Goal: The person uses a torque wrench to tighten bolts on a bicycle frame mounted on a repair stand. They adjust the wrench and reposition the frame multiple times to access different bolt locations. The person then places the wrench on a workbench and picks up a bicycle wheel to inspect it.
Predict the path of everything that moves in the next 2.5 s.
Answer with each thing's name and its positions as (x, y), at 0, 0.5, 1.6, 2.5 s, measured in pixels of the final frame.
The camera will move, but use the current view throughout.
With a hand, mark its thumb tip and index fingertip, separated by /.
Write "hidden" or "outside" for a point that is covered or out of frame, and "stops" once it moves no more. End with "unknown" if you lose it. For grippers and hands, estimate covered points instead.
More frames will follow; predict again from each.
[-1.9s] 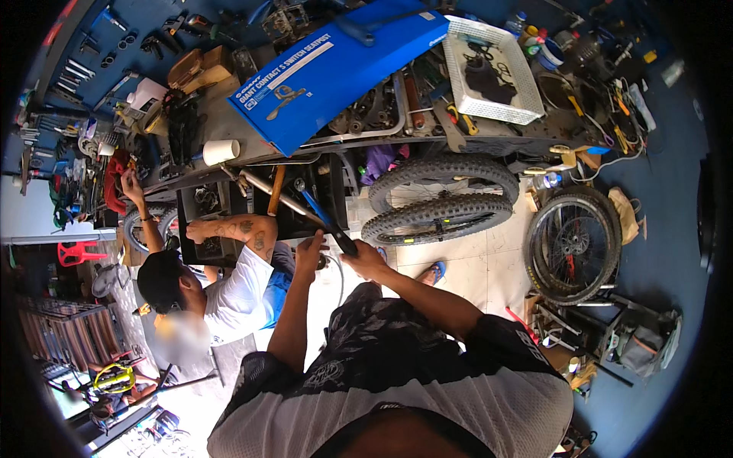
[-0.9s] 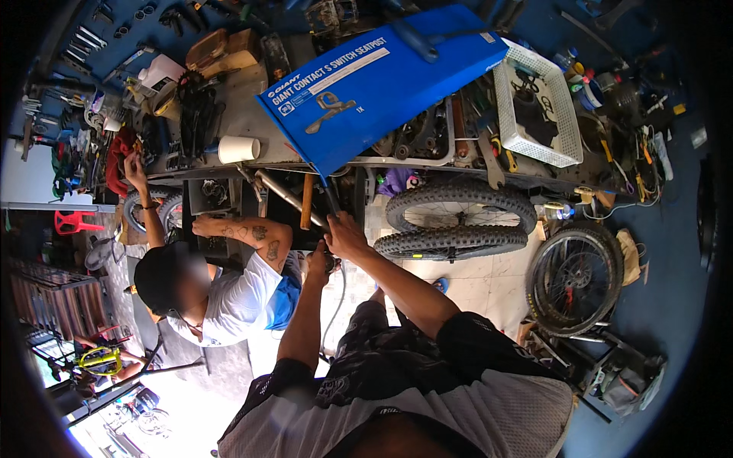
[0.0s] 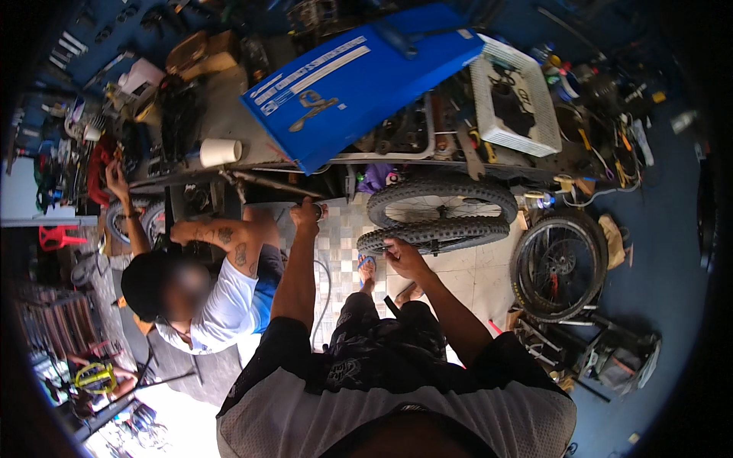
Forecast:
small metal socket tool: (320, 211) (328, 228) (515, 284) hidden
left hand: (309, 195)/(314, 199) (320, 200)/(332, 207) (519, 279)/(517, 272) outside
right hand: (383, 254)/(386, 241) (439, 292)/(445, 284) (488, 350)/(514, 334) (460, 329)/(475, 322)

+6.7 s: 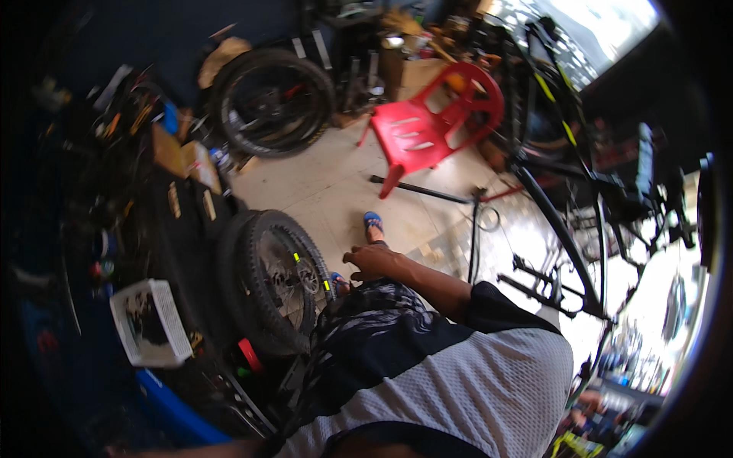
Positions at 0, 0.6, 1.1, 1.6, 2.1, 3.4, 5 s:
black crank arm with spindle and pedal: hidden hidden (131, 253) (131, 253) (144, 278) (212, 242) (183, 244)
right hand: (355, 279)/(347, 261) (382, 162)/(373, 150) (305, 132)/(293, 125) (250, 122)/(239, 119) (207, 133)/(198, 138) (112, 228)/(104, 233) (123, 252)/(114, 250)

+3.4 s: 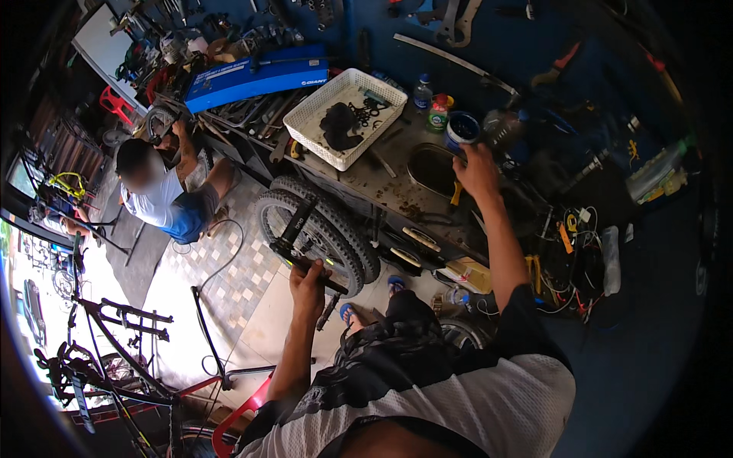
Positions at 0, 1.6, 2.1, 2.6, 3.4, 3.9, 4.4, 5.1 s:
black crank arm with spindle and pedal: (293, 250) (306, 230) (288, 242) (279, 248) (265, 252) (277, 254) (288, 246) (288, 239)
left hand: (318, 261)/(312, 261) (333, 243)/(327, 249) (313, 253)/(306, 250) (298, 256)/(286, 252) (282, 261)/(269, 257) (292, 267)/(278, 260) (301, 259)/(286, 250) (308, 250)/(294, 240)
right hand: (456, 159)/(462, 145) (450, 147)/(464, 137) (404, 151)/(407, 132) (320, 253)/(284, 223) (314, 254)/(284, 214) (313, 262)/(280, 226) (330, 264)/(309, 220) (320, 252)/(284, 225)

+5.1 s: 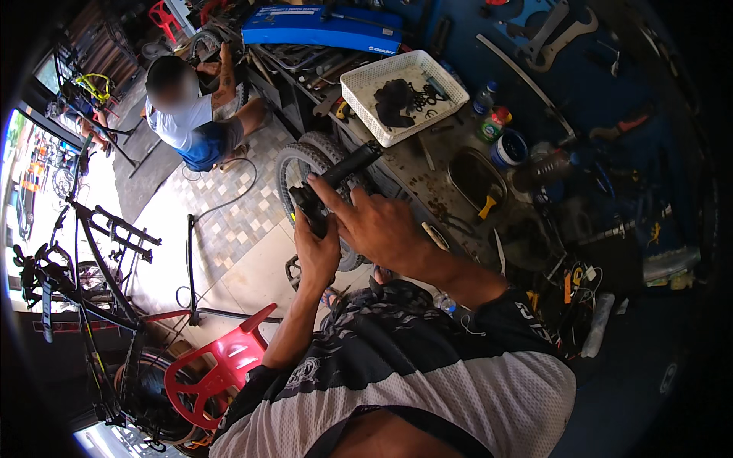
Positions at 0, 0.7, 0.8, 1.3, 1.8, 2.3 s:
black crank arm with spindle and pedal: (314, 198) (332, 208) (339, 211) (342, 217) (313, 203) (329, 215)
left hand: (330, 216)/(318, 201) (331, 219)/(319, 206) (326, 223)/(317, 204) (315, 210)/(312, 195) (314, 208)/(303, 198) (348, 230)/(334, 217)
right hand: (344, 222)/(319, 184) (391, 227)/(343, 205) (399, 242)/(352, 214) (389, 210)/(378, 168) (446, 182)/(457, 150) (478, 141)/(489, 125)

